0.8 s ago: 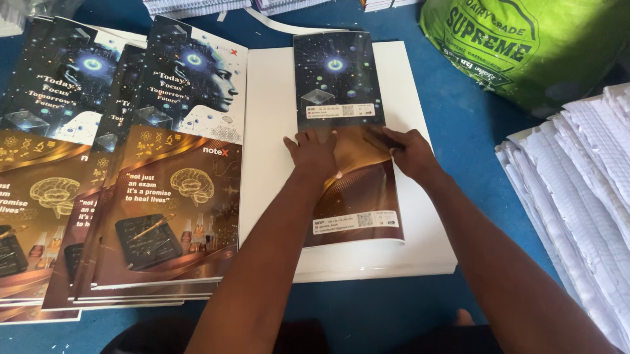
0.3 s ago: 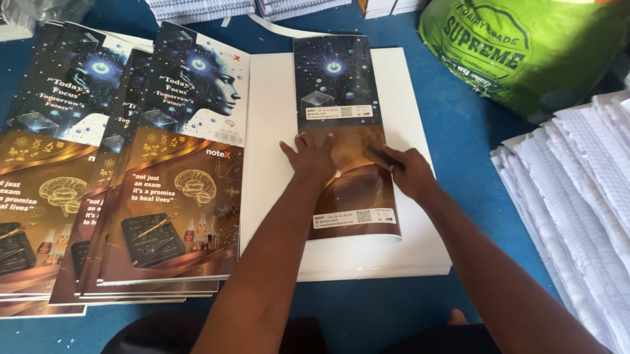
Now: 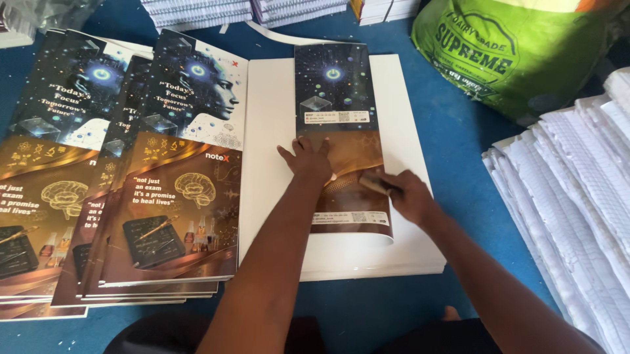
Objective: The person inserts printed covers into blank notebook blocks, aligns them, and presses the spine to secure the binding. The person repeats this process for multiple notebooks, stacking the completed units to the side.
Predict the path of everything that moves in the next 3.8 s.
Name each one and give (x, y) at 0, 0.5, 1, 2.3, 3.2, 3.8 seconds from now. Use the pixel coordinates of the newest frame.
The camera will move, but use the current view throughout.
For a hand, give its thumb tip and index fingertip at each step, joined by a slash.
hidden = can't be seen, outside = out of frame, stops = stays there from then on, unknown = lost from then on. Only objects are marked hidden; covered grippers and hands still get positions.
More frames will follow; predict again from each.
folded notebook with blue and brown printed cover: (341, 140) (339, 140) (341, 139) (334, 152) (246, 123) (178, 152)
dark brown flat creasing tool: (383, 184) (387, 228) (417, 198) (461, 213) stops
left hand: (333, 175)/(325, 138) (332, 176)/(323, 136) (333, 178)/(325, 137) (387, 205)/(346, 179) (228, 162)/(203, 129) (133, 189)/(128, 170)
right hand: (389, 190)/(377, 172) (396, 233)/(376, 215) (421, 210)/(412, 190) (399, 180)/(371, 194) (403, 190)/(372, 206) (396, 193)/(369, 210)

